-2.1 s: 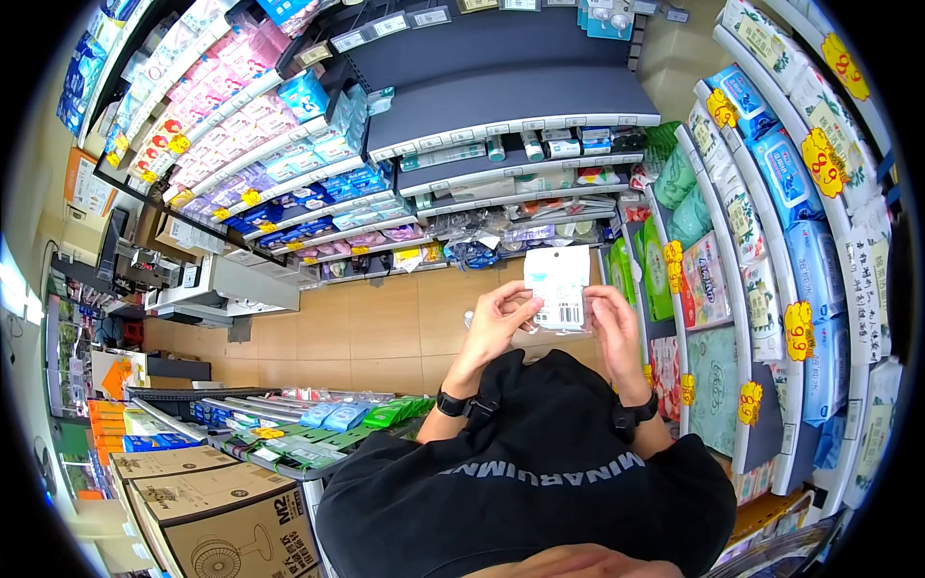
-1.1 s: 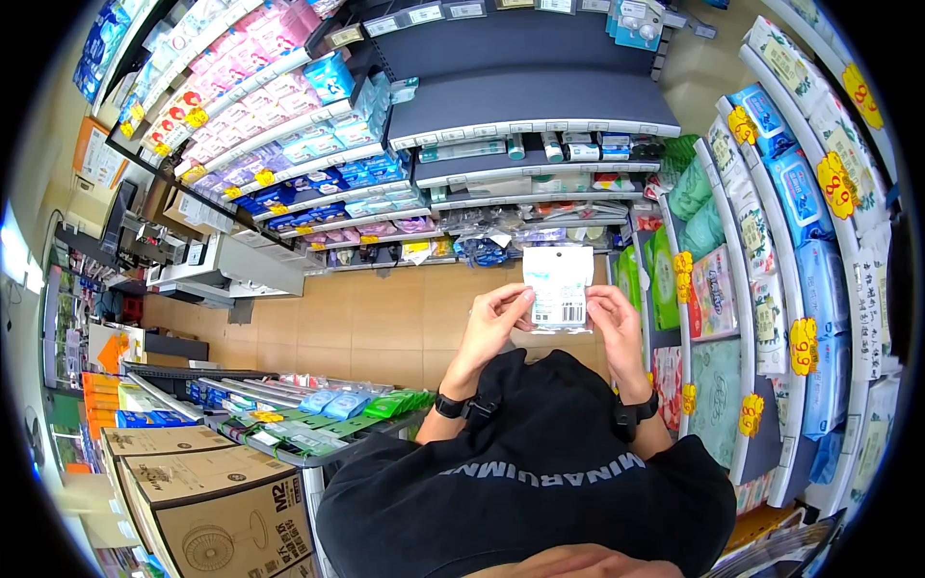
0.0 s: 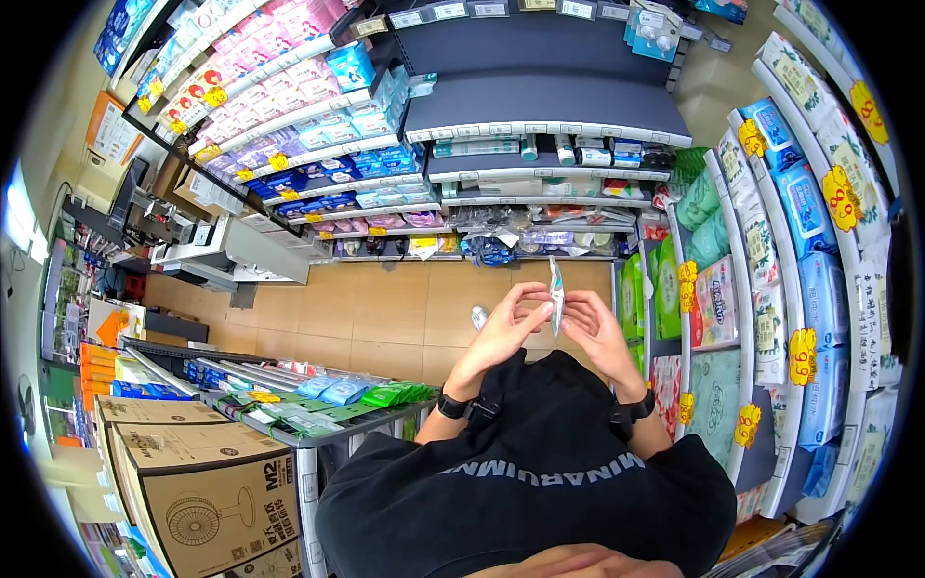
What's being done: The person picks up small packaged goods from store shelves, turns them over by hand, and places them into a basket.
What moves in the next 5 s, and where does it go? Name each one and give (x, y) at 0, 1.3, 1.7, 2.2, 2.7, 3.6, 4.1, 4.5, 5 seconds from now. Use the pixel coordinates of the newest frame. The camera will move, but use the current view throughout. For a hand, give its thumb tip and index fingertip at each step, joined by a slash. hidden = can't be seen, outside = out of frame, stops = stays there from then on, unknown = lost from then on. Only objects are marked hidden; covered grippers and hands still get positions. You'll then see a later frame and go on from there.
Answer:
white and teal floss pick packet: (556, 296) (576, 345) (574, 399) (581, 456) (620, 503) (694, 573) (751, 569) stops
left hand: (548, 307)/(548, 289) (554, 368)/(559, 370) (542, 440)/(546, 441) (538, 504)/(541, 505) (608, 545)/(603, 545) outside outside outside outside
right hand: (562, 324)/(565, 298) (605, 384)/(601, 367) (592, 459)/(590, 443) (574, 524)/(574, 511) (619, 570)/(625, 559) outside outside outside outside

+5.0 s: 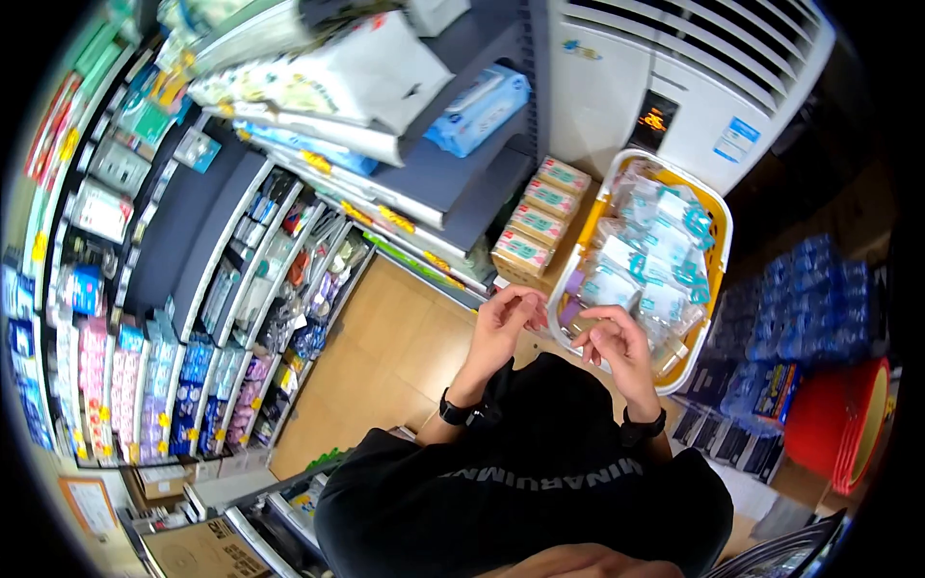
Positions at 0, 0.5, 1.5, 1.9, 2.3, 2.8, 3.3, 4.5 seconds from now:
left hand: (532, 297)/(543, 297) (346, 368)/(353, 359) (242, 451)/(244, 444) (221, 441)/(224, 434) (199, 391)/(202, 386) (194, 356)/(197, 354) (206, 351)/(208, 353) (188, 323)/(173, 320)
right hand: (594, 330)/(585, 314) (397, 375)/(389, 362) (244, 435)/(240, 426) (217, 416)/(216, 412) (200, 366)/(199, 365) (224, 322)/(225, 323) (212, 325)/(213, 328) (173, 319)/(170, 310)

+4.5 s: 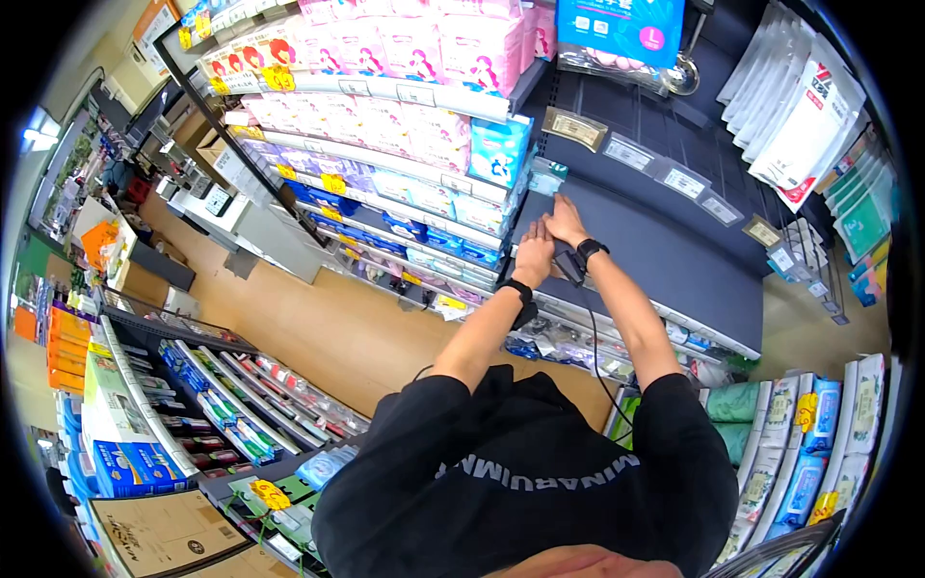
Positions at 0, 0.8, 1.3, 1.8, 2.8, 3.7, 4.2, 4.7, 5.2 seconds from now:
white and teal floss pick packet: (546, 176) (550, 183) (581, 218) (586, 238) (601, 254) (652, 387) (653, 457) (646, 501) (642, 515)
left hand: (549, 258)/(545, 219) (556, 275)/(544, 224) (555, 275)/(545, 223) (578, 279)/(555, 219) (593, 274)/(576, 247) (630, 398)/(629, 377) (627, 467)/(627, 450) (621, 510)/(620, 495) (616, 525)/(618, 512)
right hand: (545, 214)/(555, 195) (542, 214)/(548, 193) (576, 248)/(581, 231) (597, 259)/(604, 243) (614, 276)/(623, 261) (667, 416)/(679, 398) (669, 486)/(680, 468) (659, 529)/(668, 512) (649, 541)/(658, 529)

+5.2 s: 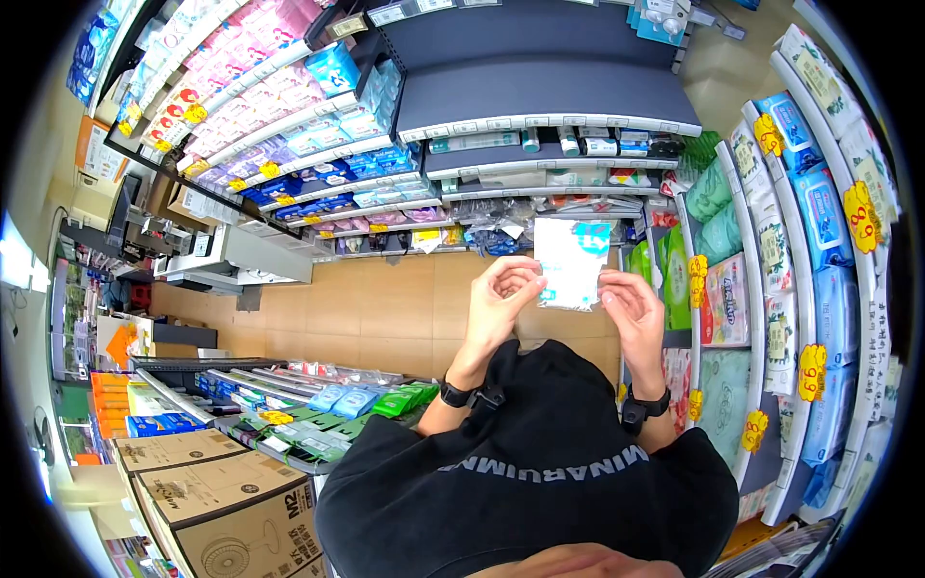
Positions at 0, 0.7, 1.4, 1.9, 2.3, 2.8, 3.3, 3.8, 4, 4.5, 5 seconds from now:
white and teal floss pick packet: (571, 263) (556, 277) (548, 293) (548, 291) (552, 287) (553, 286) (554, 286) (550, 289) (550, 291) (547, 291) (542, 288)
left hand: (543, 284)/(537, 267) (521, 293)/(519, 277) (535, 309)/(541, 278) (543, 314)/(535, 278) (523, 296)/(523, 277) (520, 296)/(524, 282) (520, 296)/(524, 283) (515, 300)/(521, 287) stops
right hand: (605, 296)/(607, 277) (585, 304)/(590, 286) (553, 327)/(562, 297) (561, 320)/(562, 295) (581, 306)/(581, 287) (584, 301)/(580, 286) (584, 300)/(581, 284) (581, 302)/(577, 288) (581, 305)/(576, 290) (577, 305)/(573, 292) (566, 309)/(576, 283)

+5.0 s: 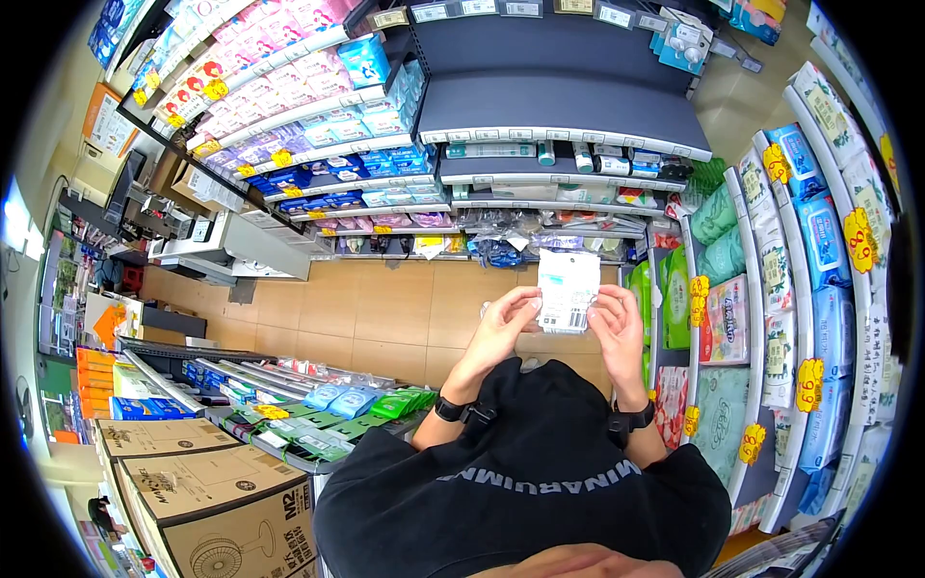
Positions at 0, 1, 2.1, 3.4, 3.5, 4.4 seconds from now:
white and teal floss pick packet: (568, 292) (567, 309) (593, 387) (593, 545) (603, 548) outside
left hand: (537, 303)/(545, 295) (549, 325)/(542, 302) (567, 400)/(561, 384) (567, 552)/(569, 538) (579, 552)/(581, 539) outside
right hand: (590, 313)/(601, 289) (589, 335)/(586, 313) (620, 406)/(626, 387) (606, 558)/(615, 550) (614, 561)/(623, 553) outside

